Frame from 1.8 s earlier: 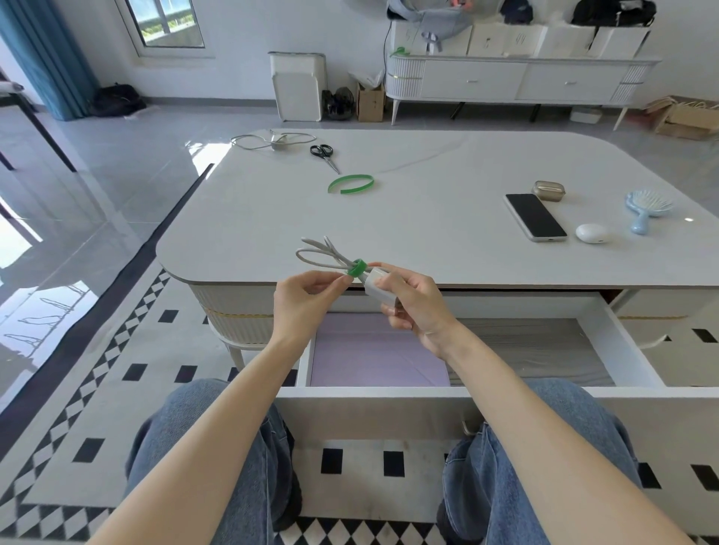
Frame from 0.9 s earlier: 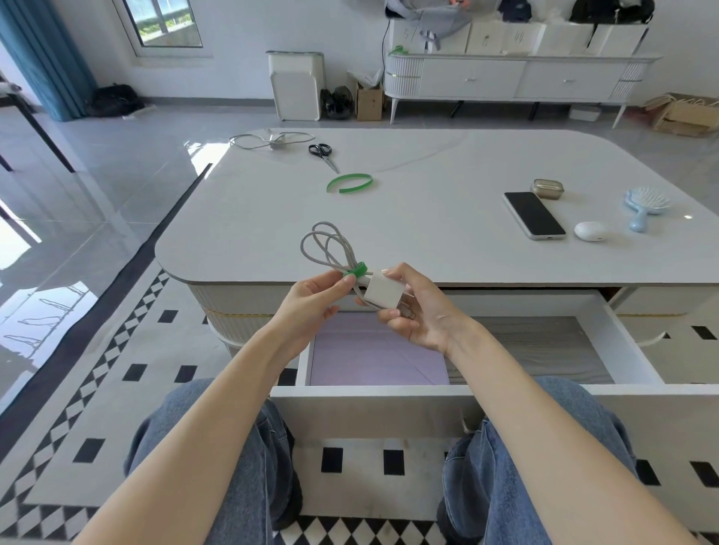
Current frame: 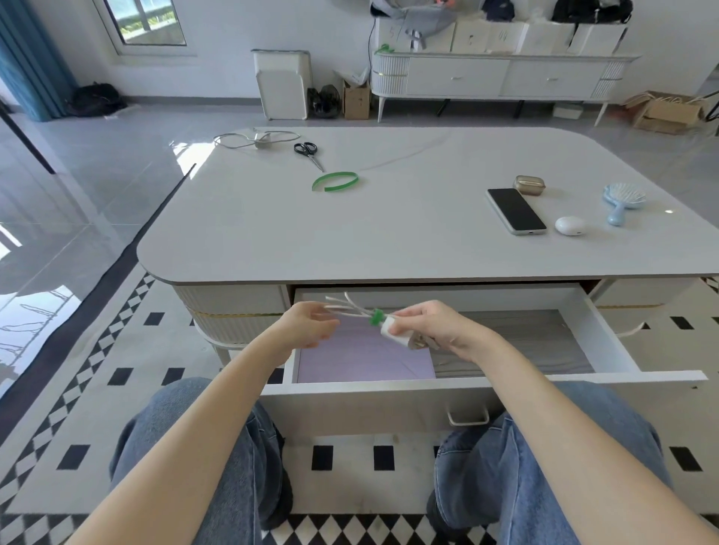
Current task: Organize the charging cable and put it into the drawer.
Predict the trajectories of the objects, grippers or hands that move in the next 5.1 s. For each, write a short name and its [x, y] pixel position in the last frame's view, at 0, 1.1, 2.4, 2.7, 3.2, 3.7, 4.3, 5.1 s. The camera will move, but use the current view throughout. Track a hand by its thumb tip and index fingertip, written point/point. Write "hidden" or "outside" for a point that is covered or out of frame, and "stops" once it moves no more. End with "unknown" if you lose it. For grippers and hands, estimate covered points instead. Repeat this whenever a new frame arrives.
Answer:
white charger with cable bundled by green tie: [377, 319] [442, 325] [411, 285] stops
white charger with long cable: [259, 139] [259, 139] [259, 139] [259, 139] [259, 139] [259, 139] [261, 143] [273, 193]
black-handled scissors: [309, 154] [309, 154] [309, 154] [309, 154] [309, 154] [309, 154] [302, 143] [333, 171]
green tie strap: [336, 181] [336, 181] [336, 181] [336, 181] [336, 181] [342, 162] [349, 173] [366, 244]
left hand: [338, 319]/[336, 309] [385, 311]/[388, 299] [259, 205]/[264, 195] [251, 185]/[254, 175] [260, 169]/[250, 149] [269, 153]/[254, 129] [267, 157]/[266, 155] [282, 215]/[278, 218]
right hand: [387, 330]/[384, 327] [439, 350]/[465, 334] [342, 220]/[335, 213] [323, 205]/[312, 193] [314, 190]/[305, 169] [320, 159]/[310, 157] [314, 161]/[321, 160] [353, 215]/[355, 216]

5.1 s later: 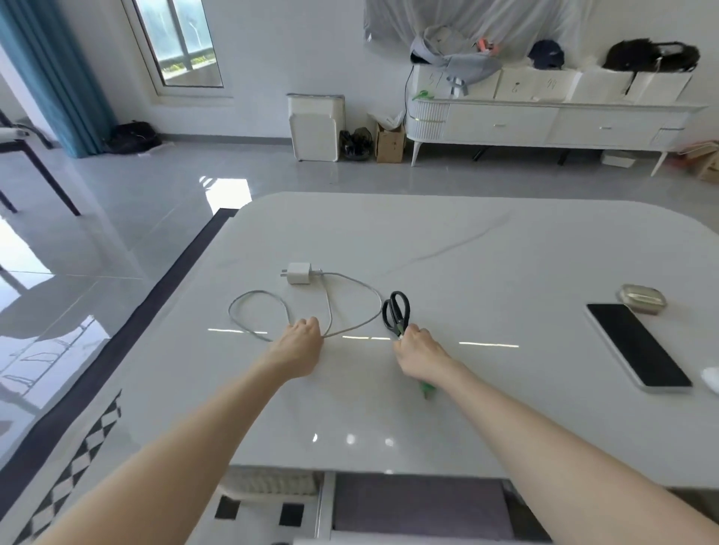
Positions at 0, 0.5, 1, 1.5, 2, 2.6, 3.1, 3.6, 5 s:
white charger with long cable: [306, 299] [316, 386] [311, 392] [318, 421] [383, 492] [424, 507] outside [405, 533] outside
black-handled scissors: [398, 316] [483, 430] [486, 442] outside stops
green tie strap: [428, 389] [500, 480] [577, 475] [502, 493] [502, 500] outside outside outside outside
left hand: [316, 334]/[310, 335] [340, 435]/[330, 436] [329, 437]/[332, 431] [367, 477]/[371, 482] [337, 463]/[320, 412] [372, 446]/[391, 469] [385, 502]/[401, 498] [367, 497]/[379, 486] outside/[392, 523]
right hand: [411, 343]/[411, 337] [485, 428]/[490, 407] [509, 416]/[495, 393] [413, 437]/[388, 434] [442, 444]/[425, 430] [512, 501]/[528, 516] [480, 478]/[460, 514] outside/[425, 527] outside

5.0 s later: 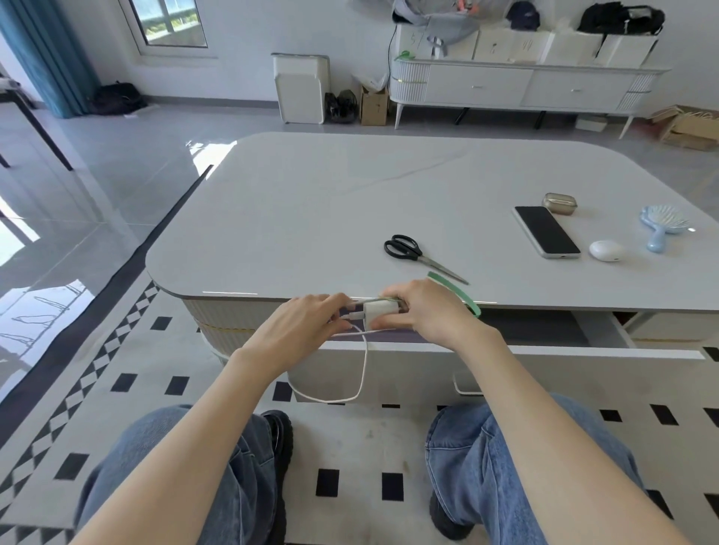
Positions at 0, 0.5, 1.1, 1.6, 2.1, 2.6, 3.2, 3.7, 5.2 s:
white charger with long cable: [362, 320] [325, 288] [313, 282] [322, 291] [321, 294] [333, 303] [278, 287] [329, 303] [356, 322]
green tie strap: [455, 292] [413, 275] [399, 237] [385, 250] [396, 254] stops
left hand: [350, 317]/[346, 308] [293, 272]/[306, 289] [284, 259]/[299, 273] [296, 265]/[308, 283] [304, 272]/[317, 286] [307, 283]/[317, 306] [247, 260]/[260, 280] [297, 274]/[312, 289] [343, 304]/[350, 326]
right hand: [366, 325]/[388, 320] [411, 238]/[385, 241] [399, 245]/[402, 241] [372, 275]/[372, 266] [356, 266]/[352, 277] [346, 280]/[345, 284] [286, 290]/[275, 301] [345, 262]/[341, 274] [371, 321]/[346, 285]

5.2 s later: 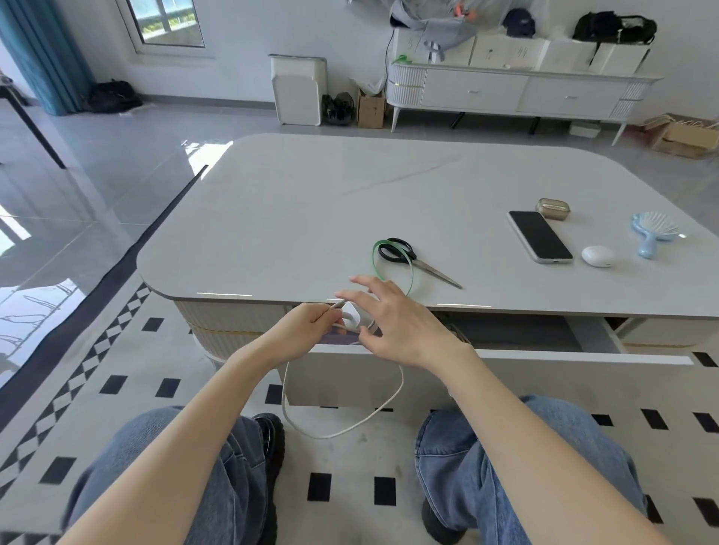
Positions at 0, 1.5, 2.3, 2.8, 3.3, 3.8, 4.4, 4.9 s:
white charger with long cable: [349, 326] [342, 319] [368, 337] [398, 291] [386, 299] [416, 288] [402, 287] [379, 299]
left hand: [337, 307]/[343, 329] [334, 299]/[326, 307] [339, 285]/[337, 282] [293, 268]/[308, 278] [316, 280]/[318, 277] [292, 272]/[288, 262] [330, 286]/[335, 285] [343, 302]/[347, 304]
right hand: [364, 324]/[339, 289] [365, 304]/[370, 321] [354, 294]/[363, 320] [418, 266]/[410, 284] [394, 278]/[380, 298] [431, 270]/[417, 279] [415, 270]/[399, 283] [373, 284]/[362, 289]

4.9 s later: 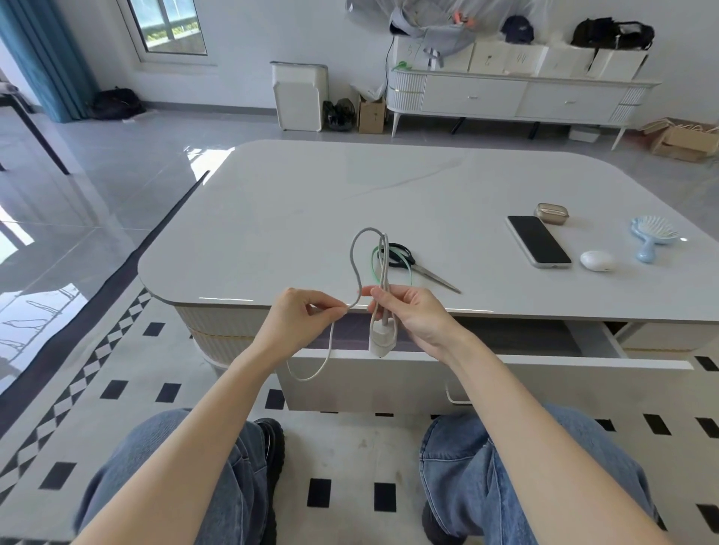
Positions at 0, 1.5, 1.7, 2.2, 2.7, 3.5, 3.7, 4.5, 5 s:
white charger with long cable: [377, 303] [358, 323] [360, 324] [406, 277] [423, 279] [398, 320] [385, 324] [369, 334] [371, 330]
left hand: [342, 307]/[346, 309] [338, 270]/[336, 267] [341, 272]/[343, 270] [343, 323]/[355, 315] [353, 322]/[362, 350] [316, 295]/[315, 313] [329, 292]/[327, 308] [326, 272]/[329, 278] [337, 275]/[337, 277]
right hand: [371, 288]/[360, 294] [348, 320]/[338, 328] [345, 323]/[340, 337] [401, 256]/[389, 265] [425, 245]/[422, 250] [385, 305]/[374, 320] [368, 311]/[367, 326] [354, 319]/[359, 333] [361, 322]/[371, 347]

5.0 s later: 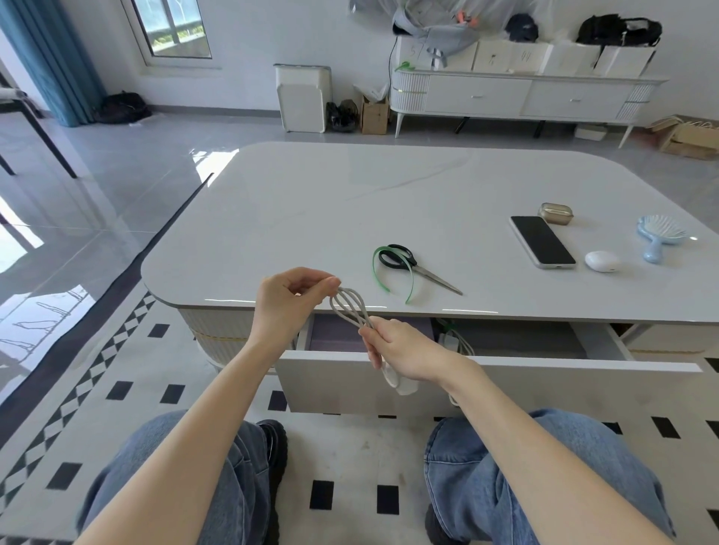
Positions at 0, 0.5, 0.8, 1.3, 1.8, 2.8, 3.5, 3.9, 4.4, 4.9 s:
white charger with long cable: [371, 333] [381, 303] [383, 303] [373, 322] [370, 320] [375, 334] [381, 320] [375, 312] [347, 280] [336, 266]
left hand: [336, 277]/[336, 279] [329, 294]/[340, 287] [336, 303]/[339, 302] [337, 288]/[339, 286] [360, 328]/[351, 278] [330, 339]/[352, 334] [368, 320]/[371, 343] [361, 315]/[351, 335] [322, 283]/[318, 303] [307, 275]/[310, 296]
right hand: [361, 324]/[370, 350] [379, 301]/[386, 323] [385, 301]/[388, 322] [360, 316]/[362, 332] [386, 323]/[393, 331] [383, 338]/[382, 345] [385, 320]/[386, 327] [378, 318]/[384, 315] [411, 284]/[394, 273] [400, 285]/[396, 285]

